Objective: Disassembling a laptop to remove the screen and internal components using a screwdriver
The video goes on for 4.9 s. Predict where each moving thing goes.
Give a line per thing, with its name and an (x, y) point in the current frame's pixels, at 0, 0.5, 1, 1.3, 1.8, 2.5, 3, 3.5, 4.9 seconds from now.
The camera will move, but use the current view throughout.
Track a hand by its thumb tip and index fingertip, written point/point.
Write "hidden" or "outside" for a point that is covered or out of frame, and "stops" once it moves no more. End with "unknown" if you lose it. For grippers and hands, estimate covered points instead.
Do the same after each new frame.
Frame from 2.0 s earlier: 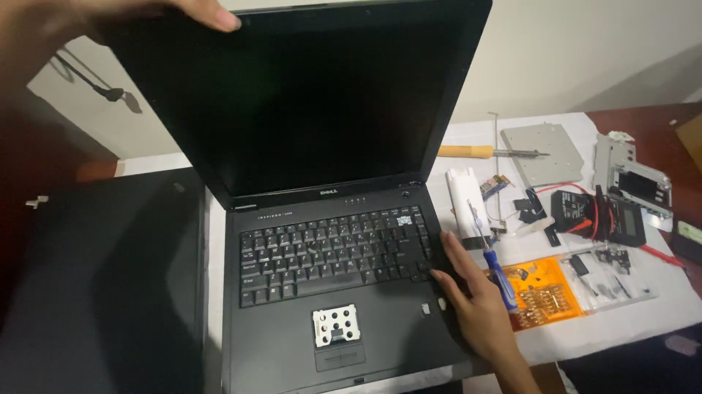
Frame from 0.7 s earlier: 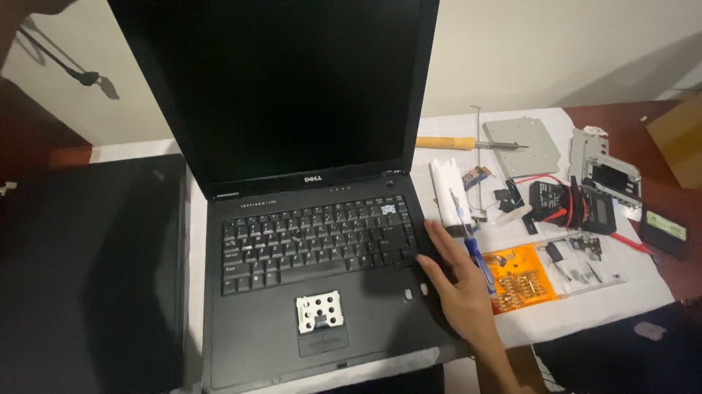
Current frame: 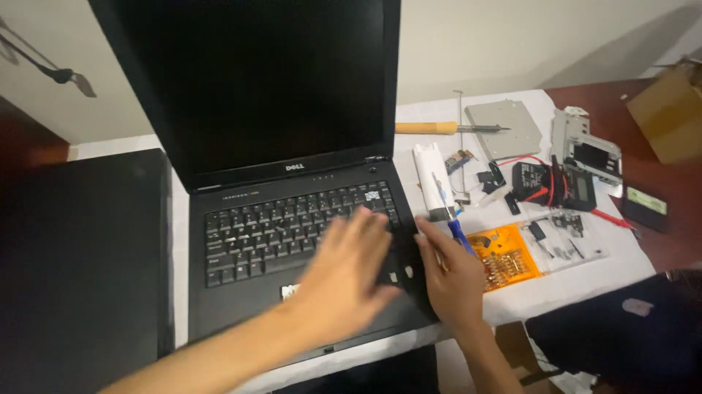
blue-handled screwdriver: (455, 228) (458, 225) (443, 209) (379, 219) (378, 214) (395, 207) (393, 207) (394, 206) (400, 208)
left hand: (396, 287)/(385, 227) (440, 295)/(420, 232) (432, 270)/(423, 223) (384, 214)/(395, 211) (381, 222)/(379, 192) (405, 210)/(406, 198) (400, 203)/(405, 199) (401, 200)/(405, 192) (421, 230)/(406, 198)
right hand: (422, 241)/(418, 221) (462, 255)/(467, 236) (457, 235)/(458, 219) (413, 208)/(408, 190) (395, 26)/(372, 28) (395, 43)/(384, 51) (393, 51)/(392, 60) (392, 51)/(382, 47) (396, 51)/(387, 52)

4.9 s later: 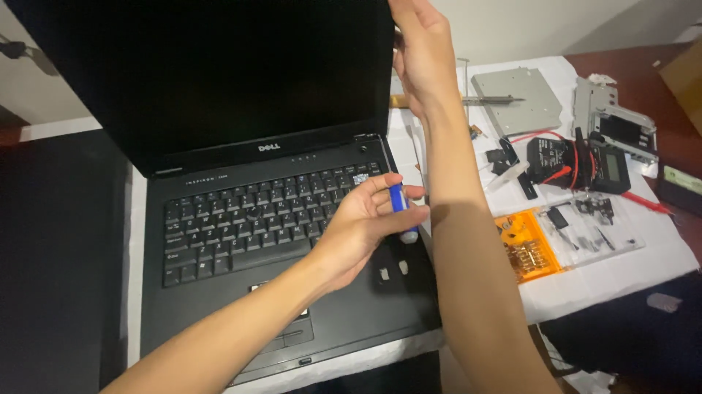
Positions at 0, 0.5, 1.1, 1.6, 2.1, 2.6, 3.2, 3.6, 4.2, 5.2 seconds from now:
left hand: (421, 218)/(403, 180) (418, 222)/(394, 188) (414, 214)/(403, 181) (419, 205)/(387, 184) (408, 198)/(413, 190) (415, 201)/(389, 168) (399, 183)/(389, 185) (406, 183)/(379, 178) (416, 199)/(389, 176) (391, 187)/(402, 189)
right hand: outside outside/(378, 4) (385, 3)/(386, 13) (384, 6)/(390, 13) (386, 8)/(395, 18) (386, 10)/(400, 20) (385, 8)/(393, 18) (386, 4)/(397, 19) outside outside/(396, 33)

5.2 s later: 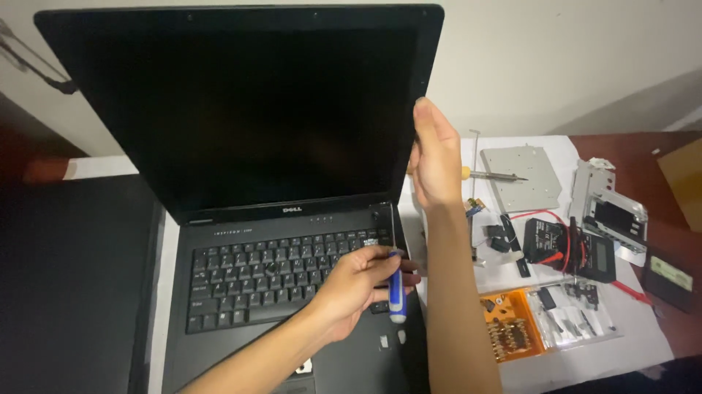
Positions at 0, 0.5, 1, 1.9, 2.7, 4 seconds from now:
left hand: (396, 258)/(406, 259) (408, 261)/(412, 256) (400, 260)/(414, 254) (404, 259)/(413, 257) (403, 262)/(420, 250) (402, 255)/(396, 268)

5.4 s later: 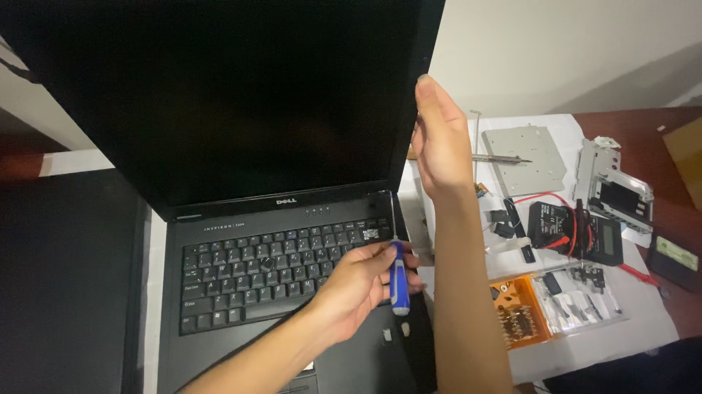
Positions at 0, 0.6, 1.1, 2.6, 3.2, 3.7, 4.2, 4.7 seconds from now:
left hand: (395, 249)/(411, 250) (404, 251)/(412, 249) (396, 251)/(413, 241) (411, 262)/(420, 256) (413, 268)/(420, 251) (420, 272)/(425, 254) (415, 263)/(417, 244) (399, 246)/(418, 250)
right hand: (424, 82)/(417, 111) (423, 84)/(411, 101) (425, 82)/(414, 105) (423, 83)/(407, 98) (423, 82)/(408, 102) (425, 81)/(416, 110) (425, 82)/(410, 99) (425, 82)/(407, 97)

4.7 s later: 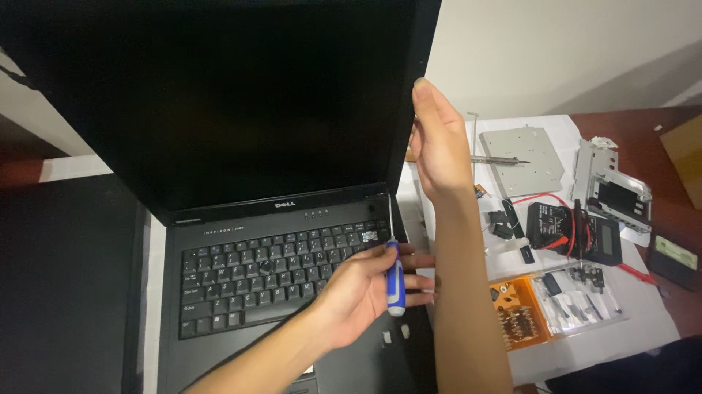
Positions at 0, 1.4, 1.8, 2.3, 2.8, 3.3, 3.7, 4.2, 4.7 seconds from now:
blue-handled screwdriver: (393, 253) (97, 173) (98, 173) (94, 189) (93, 191) (91, 193) (91, 193) (88, 193) (114, 189)
left hand: (397, 249)/(416, 253) (98, 139)/(95, 143) (116, 134)/(99, 146) (112, 142)/(102, 151) (107, 144)/(98, 155) (106, 143)/(97, 153) (107, 146)/(100, 153) (108, 147)/(103, 154) (123, 163)/(94, 146)
right hand: (420, 85)/(403, 101) (420, 96)/(407, 87) (430, 145)/(424, 147) (403, 193)/(405, 178) (396, 205)/(392, 202) (407, 220)/(393, 199) (408, 222)/(393, 199) (408, 182)/(415, 163) (424, 111)/(422, 149)

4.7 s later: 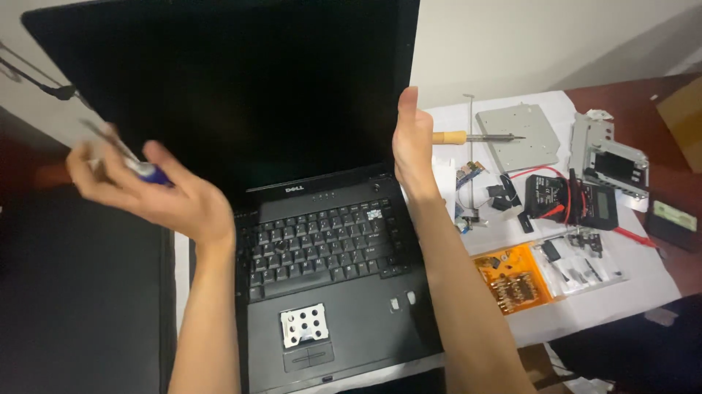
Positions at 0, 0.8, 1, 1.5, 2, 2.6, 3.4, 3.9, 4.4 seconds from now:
blue-handled screwdriver: (145, 170) (399, 236) (398, 233) (397, 232) (393, 229) stops
left hand: (151, 146)/(126, 133) (410, 230)/(405, 249) (407, 225)/(402, 242) (405, 223)/(408, 235) (397, 219)/(405, 233) (391, 219)/(404, 221) (392, 219)/(402, 220) (394, 216)/(404, 215) (397, 207)/(404, 211)

